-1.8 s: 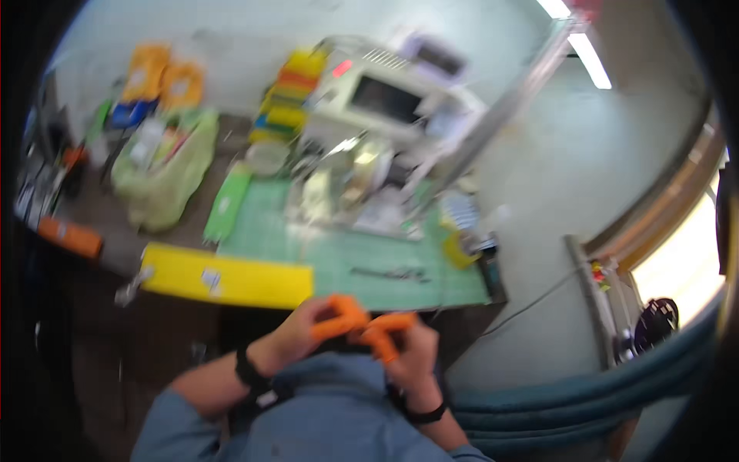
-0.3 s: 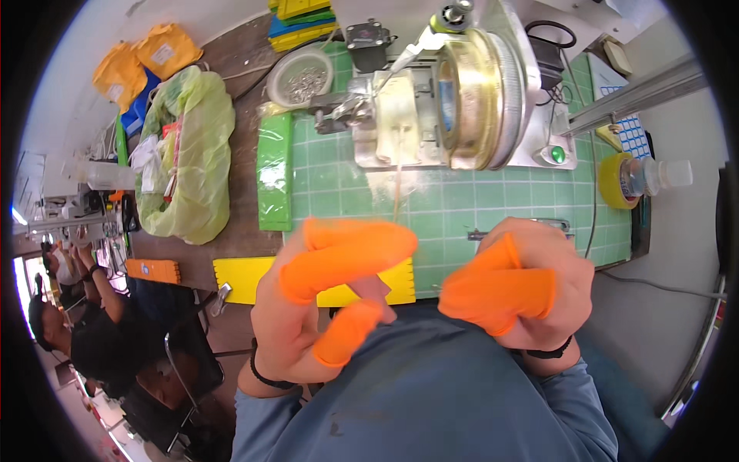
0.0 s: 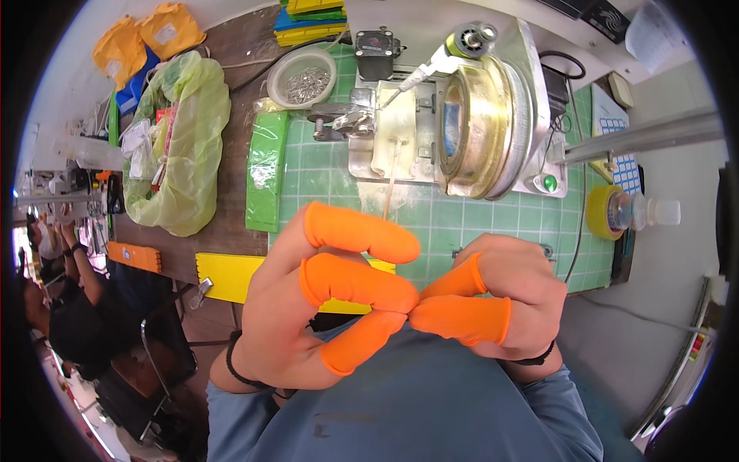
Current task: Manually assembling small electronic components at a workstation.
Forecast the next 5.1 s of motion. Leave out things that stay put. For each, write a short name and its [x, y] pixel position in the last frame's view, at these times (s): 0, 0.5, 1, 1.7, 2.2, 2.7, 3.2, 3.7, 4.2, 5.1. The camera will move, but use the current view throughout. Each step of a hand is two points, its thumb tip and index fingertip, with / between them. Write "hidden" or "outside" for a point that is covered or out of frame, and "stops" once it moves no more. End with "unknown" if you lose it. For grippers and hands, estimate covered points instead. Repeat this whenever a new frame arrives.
tiny metal component: [409, 315] hidden hidden hidden hidden hidden hidden hidden [430, 365] [380, 114]
left hand: [394, 313]/[392, 296] [369, 253]/[362, 237] [379, 277]/[384, 252] [409, 334]/[420, 314] [388, 305]/[414, 288] [391, 312]/[409, 293] [389, 316]/[411, 300] [408, 315]/[424, 315] [423, 368]/[426, 363] [347, 124]/[351, 107]
right hand: [438, 329]/[421, 306] [391, 270]/[401, 245] [388, 307]/[408, 294] [425, 367]/[437, 356] [413, 383]/[420, 378] [411, 384]/[422, 382] [412, 384]/[422, 385] [413, 381]/[427, 377] [430, 363]/[441, 360] [401, 134]/[392, 113]

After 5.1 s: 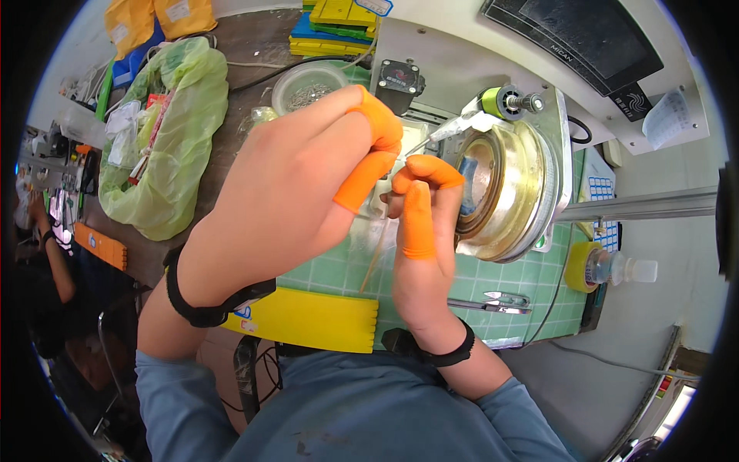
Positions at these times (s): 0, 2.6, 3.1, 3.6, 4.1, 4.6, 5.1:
tiny metal component: [400, 159] hidden [375, 152] [388, 154] hidden hidden hidden
left hand: [363, 163]/[372, 147] [247, 154]/[258, 122] [345, 176]/[365, 168] [356, 180]/[368, 172] [300, 202]/[307, 161] [363, 347]/[385, 328] [399, 401]/[421, 392]
right hand: [418, 186]/[409, 159] [316, 146]/[309, 117] [383, 163]/[388, 153] [409, 166]/[400, 158] [410, 407]/[409, 407] outside/[362, 461] [459, 371]/[470, 367]

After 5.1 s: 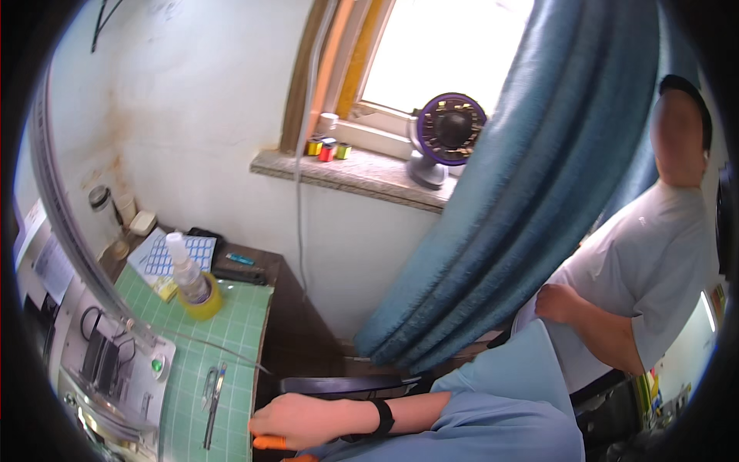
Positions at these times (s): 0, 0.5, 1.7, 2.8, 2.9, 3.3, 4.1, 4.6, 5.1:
right hand: [269, 441]/[272, 428] [299, 409]/[285, 378] [300, 406]/[280, 381] unknown

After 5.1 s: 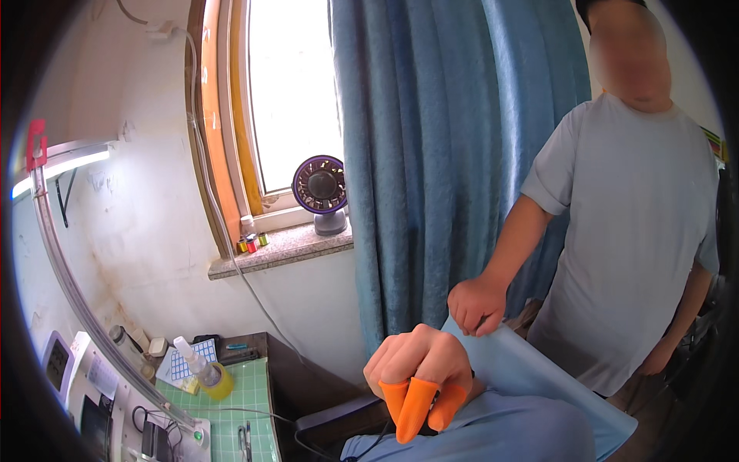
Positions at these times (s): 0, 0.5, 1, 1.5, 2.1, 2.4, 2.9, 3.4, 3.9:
right hand: [447, 431]/[410, 428] [448, 426]/[415, 422] [441, 422]/[409, 419] [438, 412]/[408, 408] [578, 435]/[551, 402] [648, 398]/[623, 376] unknown

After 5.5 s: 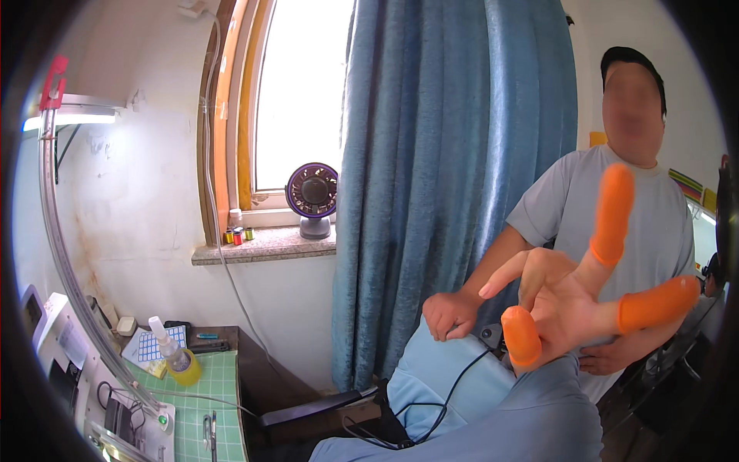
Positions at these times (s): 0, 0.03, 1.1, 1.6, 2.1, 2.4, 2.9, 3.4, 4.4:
right hand: [490, 344]/[504, 301] [494, 343]/[508, 298] [579, 319]/[597, 271] [554, 316]/[575, 265] [496, 314]/[516, 258] [439, 370]/[414, 331] [392, 403]/[351, 384] [410, 413]/[372, 394] [403, 413]/[399, 393]

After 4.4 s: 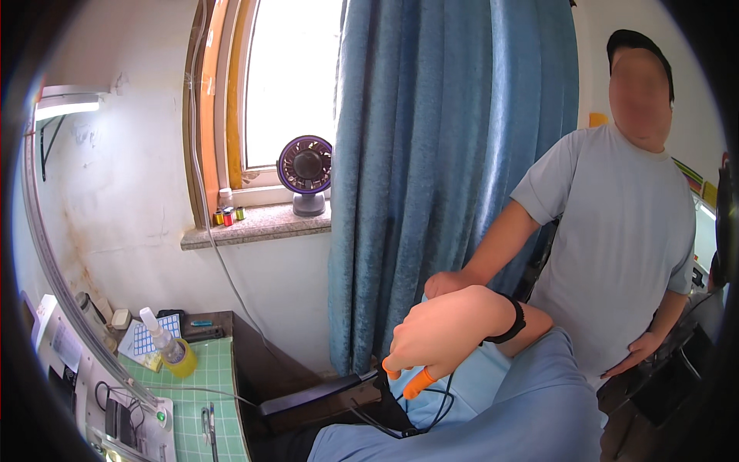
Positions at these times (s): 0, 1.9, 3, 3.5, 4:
left hand: outside outside outside outside outside/[284, 458]
right hand: [414, 395]/[408, 374] [414, 402]/[406, 376] [277, 452]/[267, 424] outside outside

